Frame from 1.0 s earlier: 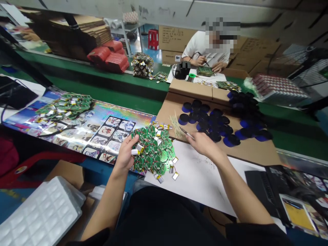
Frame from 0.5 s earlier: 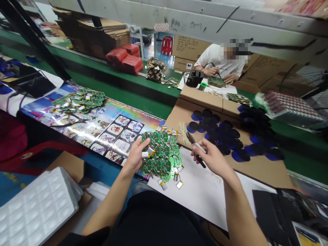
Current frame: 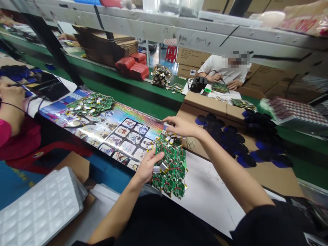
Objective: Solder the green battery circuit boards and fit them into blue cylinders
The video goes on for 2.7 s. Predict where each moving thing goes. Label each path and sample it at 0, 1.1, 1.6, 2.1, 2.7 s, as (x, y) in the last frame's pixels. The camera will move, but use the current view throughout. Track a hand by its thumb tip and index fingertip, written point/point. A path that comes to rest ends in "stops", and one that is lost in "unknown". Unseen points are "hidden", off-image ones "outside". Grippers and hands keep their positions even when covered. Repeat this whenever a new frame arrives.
stack of green circuit board panels: (169, 167) hidden (178, 162) (167, 156) (165, 157)
small hand cutters: (169, 124) outside outside hidden hidden
right hand: (168, 129)/(162, 123) outside outside unknown

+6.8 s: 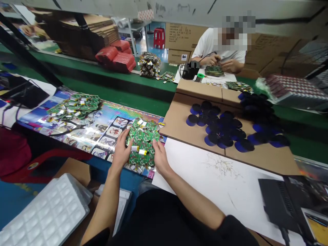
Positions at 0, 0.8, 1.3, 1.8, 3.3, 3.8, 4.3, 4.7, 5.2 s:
stack of green circuit board panels: (142, 142) (127, 133) stops
green circuit board panel with batteries: hidden (184, 159) (179, 160) (166, 149) (184, 154) (178, 150) (168, 152) (168, 157) (173, 153)
left hand: (132, 138)/(130, 128) (150, 143)/(153, 139) (175, 149)/(174, 158) (162, 137)/(163, 137) (183, 150)/(185, 148) (174, 147)/(174, 151) (169, 139)/(166, 140) (163, 139)/(164, 138) (178, 149)/(172, 155)
right hand: (153, 139)/(148, 144) (197, 149)/(187, 150) (192, 148)/(184, 160) (183, 125)/(183, 128) (187, 154)/(186, 151) (185, 146)/(184, 150) (175, 151)/(175, 147) (175, 161)/(175, 158) (179, 151)/(178, 151)

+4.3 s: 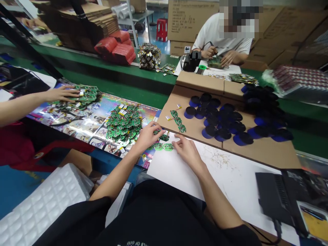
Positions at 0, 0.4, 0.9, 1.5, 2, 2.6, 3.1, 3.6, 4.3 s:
green circuit board strip: (178, 121) (178, 121) (178, 121) (177, 120) (174, 123) (178, 131) (169, 142) (163, 140) hidden
left hand: (165, 131)/(163, 132) (159, 131)/(160, 130) (173, 140)/(167, 146) (167, 133)/(165, 132) (171, 129)/(171, 130) (166, 127)/(173, 126) (171, 137)/(168, 143) (160, 132)/(159, 128) (118, 116)/(111, 120)
right hand: (171, 142)/(171, 139) (171, 153)/(171, 150) (173, 142)/(173, 142) (179, 128)/(181, 125) (180, 136)/(182, 134) (185, 140)/(174, 138) (174, 135)/(174, 142) (173, 141)/(170, 141) (170, 147)/(168, 148)

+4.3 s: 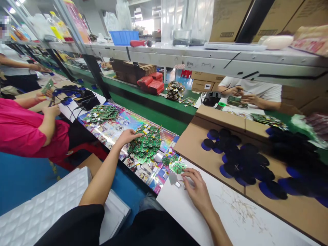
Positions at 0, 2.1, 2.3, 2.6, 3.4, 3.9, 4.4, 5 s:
green circuit board panel with batteries: hidden hidden hidden hidden (196, 161) (192, 165) (182, 162) (192, 173)

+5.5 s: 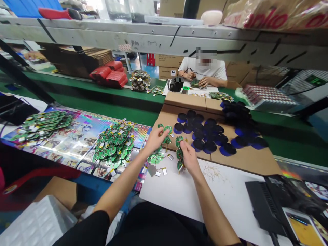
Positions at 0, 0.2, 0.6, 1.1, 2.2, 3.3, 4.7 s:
green circuit board panel with batteries: (180, 152) (183, 152) (169, 151) (165, 167) hidden hidden hidden
green circuit board strip: (164, 133) (165, 133) (161, 136) (161, 136) (163, 139) (166, 153) hidden
left hand: (170, 130)/(163, 137) (170, 131)/(168, 126) (167, 153)/(162, 162) (167, 161)/(154, 167) (159, 137)/(158, 133) (164, 147)/(158, 155) (164, 129)/(156, 128)
right hand: (182, 140)/(181, 151) (185, 141)/(186, 152) (174, 161)/(176, 167) (170, 154)/(166, 169) (174, 151)/(172, 153) (171, 151)/(171, 157) (240, 203)/(236, 229)

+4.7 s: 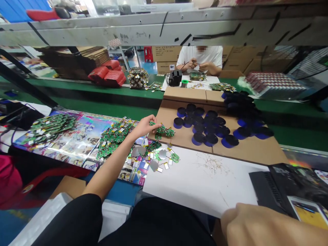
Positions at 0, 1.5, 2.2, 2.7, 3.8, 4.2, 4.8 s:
green circuit board panel with batteries: hidden (115, 139) (162, 153) (171, 163) (173, 156) (168, 150) (165, 151)
left hand: (162, 125)/(155, 124) (113, 137)/(105, 141) (165, 136)/(166, 134) (165, 149)/(164, 158) (167, 143)/(164, 157) (165, 140)/(162, 144) (163, 141)/(164, 143)
right hand: (238, 192)/(236, 217) (171, 156)/(171, 159) (171, 138)/(174, 152) (183, 149)/(179, 159) (181, 151)/(175, 163) (178, 148)/(175, 158) (169, 147)/(173, 155)

